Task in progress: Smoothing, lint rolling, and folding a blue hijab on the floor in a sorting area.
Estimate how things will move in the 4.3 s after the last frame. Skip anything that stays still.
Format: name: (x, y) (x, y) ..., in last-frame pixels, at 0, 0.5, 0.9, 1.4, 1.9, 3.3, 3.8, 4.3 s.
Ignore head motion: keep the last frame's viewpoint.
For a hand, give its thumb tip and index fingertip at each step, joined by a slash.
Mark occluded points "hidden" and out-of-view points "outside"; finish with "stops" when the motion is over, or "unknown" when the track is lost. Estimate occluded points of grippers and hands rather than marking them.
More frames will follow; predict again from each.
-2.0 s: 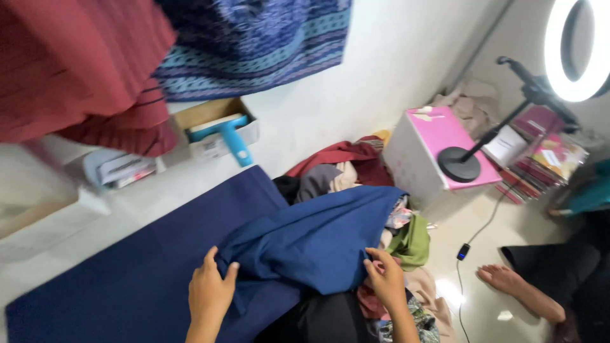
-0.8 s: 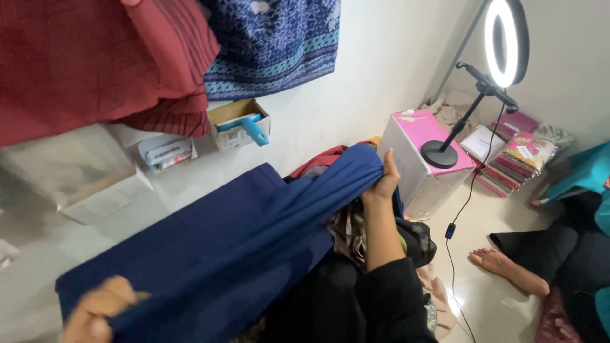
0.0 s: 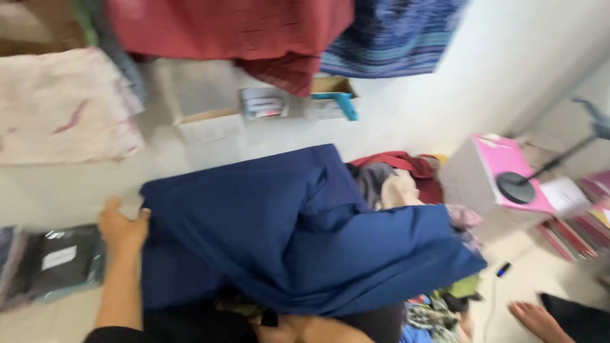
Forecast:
navy blue hijab: (295, 243) (291, 253) (287, 253) (238, 292) (234, 297) (244, 302) (243, 306) (246, 279)
left hand: (144, 212)/(118, 200) (250, 295)/(243, 315) (214, 291)/(222, 299) (109, 338)/outside outside (118, 273)/(111, 279) (113, 275)/(112, 281) outside
right hand: (275, 248)/(282, 230) (377, 247)/(376, 217) (350, 232)/(353, 229) (326, 247)/(330, 250) (327, 266)/(319, 260) (300, 235)/(309, 212) (310, 213)/(313, 211) (425, 180)/(425, 171)

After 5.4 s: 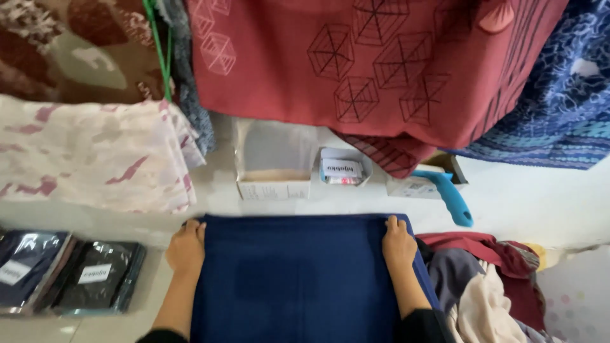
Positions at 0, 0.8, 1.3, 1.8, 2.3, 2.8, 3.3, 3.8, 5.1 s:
navy blue hijab: (295, 281) (289, 301) (289, 301) (289, 301) (284, 321) (296, 329) (300, 332) (295, 311) (295, 311)
blue lint roller: (444, 188) (444, 188) (444, 188) (444, 188) (444, 188) (444, 188) (444, 188) (444, 188) (310, 316)
left hand: (204, 224)/(196, 228) (243, 268)/(228, 246) (186, 279)/(180, 263) (143, 314)/(144, 308) outside outside outside (234, 313)/(227, 283) (173, 304)/(168, 294)
right hand: (386, 221)/(393, 225) (437, 339)/(434, 331) outside outside outside outside outside (313, 329)/(317, 297) outside/(346, 341)

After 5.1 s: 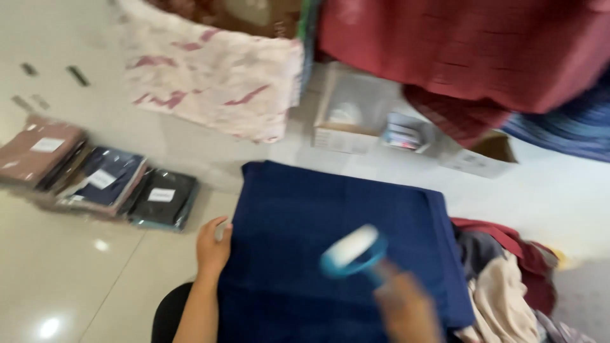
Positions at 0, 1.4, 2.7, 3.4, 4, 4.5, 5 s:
blue lint roller: (355, 253) (274, 188) (299, 181) (345, 223) (348, 255) (372, 230) (373, 213)
left hand: (229, 226)/(225, 218) (251, 233)/(251, 224) (281, 238)/(275, 217) (279, 241)/(270, 220) (273, 246)/(266, 223) stops
right hand: (387, 294)/(383, 279) (282, 208)/(284, 193) (305, 205)/(307, 187) (351, 249)/(354, 232) (356, 288)/(360, 269) (374, 255)/(381, 238) (375, 238)/(382, 222)

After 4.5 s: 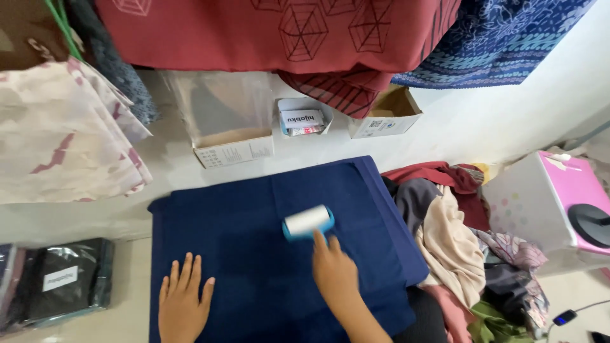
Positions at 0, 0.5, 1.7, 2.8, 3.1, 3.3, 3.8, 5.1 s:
navy blue hijab: (276, 252) (276, 252) (276, 252) (276, 252) (276, 252) (276, 252) (276, 252) (281, 270)
blue lint roller: (309, 224) (304, 206) (350, 229) (366, 210) (406, 290) (415, 299) (414, 114) (405, 129)
left hand: (211, 281)/(196, 261) (213, 282)/(197, 261) (207, 287)/(192, 266) (201, 282)/(186, 262) (204, 279)/(191, 258) (203, 281)/(189, 259) (209, 275)/(196, 258) outside
right hand: (319, 250)/(319, 231) (315, 231)/(315, 212) (362, 260)/(362, 237) (374, 230)/(375, 213) (417, 326)/(418, 299) (431, 327)/(428, 299) (433, 133)/(431, 115) (398, 306)/(404, 310)

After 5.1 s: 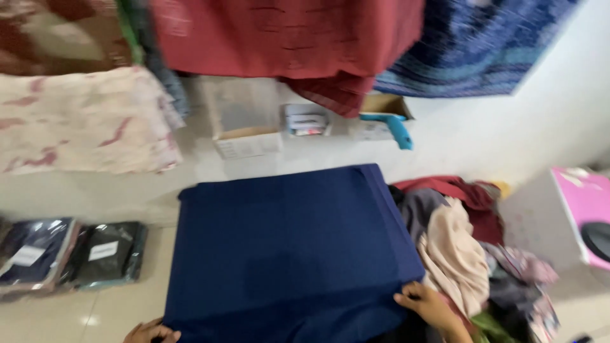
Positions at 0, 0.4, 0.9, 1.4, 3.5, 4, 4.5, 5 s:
navy blue hijab: (291, 257) (295, 257) (290, 266) (287, 280) (290, 249) (300, 255) (282, 283) (297, 284)
left hand: (176, 339)/outside (186, 341)/(174, 342) (170, 342)/outside (160, 330)/(165, 340) unknown
right hand: (397, 300)/(404, 304) (406, 306)/(410, 306) (404, 310)/(399, 306) (412, 287)/(408, 285) (379, 176)/(390, 168) (402, 222)/(406, 213) (409, 330)/outside (436, 338)/(434, 336)

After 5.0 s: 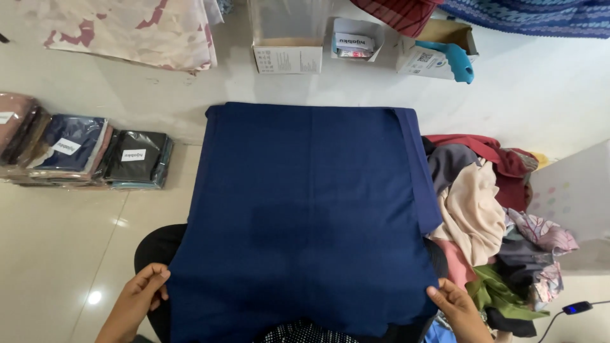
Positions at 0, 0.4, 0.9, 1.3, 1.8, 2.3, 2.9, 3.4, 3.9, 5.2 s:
navy blue hijab: (305, 224) (302, 223) (298, 206) (297, 176) (304, 169) (300, 186) (295, 190) (302, 195) (295, 198) (298, 200)
left hand: (163, 270)/(172, 280) (174, 295)/(176, 303) (133, 162)/(137, 156) (191, 95)/(189, 98) (220, 113)/(214, 117) (211, 114)/(200, 110) (252, 231)/(235, 253) (265, 242)/(262, 253) (215, 240)/(217, 242) (201, 240)/(202, 233)
right hand: (432, 291)/(430, 289) (425, 306)/(429, 314) (484, 177)/(483, 169) (423, 106)/(424, 111) (395, 117)/(401, 122) (417, 129)/(424, 131) (399, 218)/(402, 235) (380, 224)/(387, 241) (377, 230)/(378, 235) (416, 233)/(408, 231)

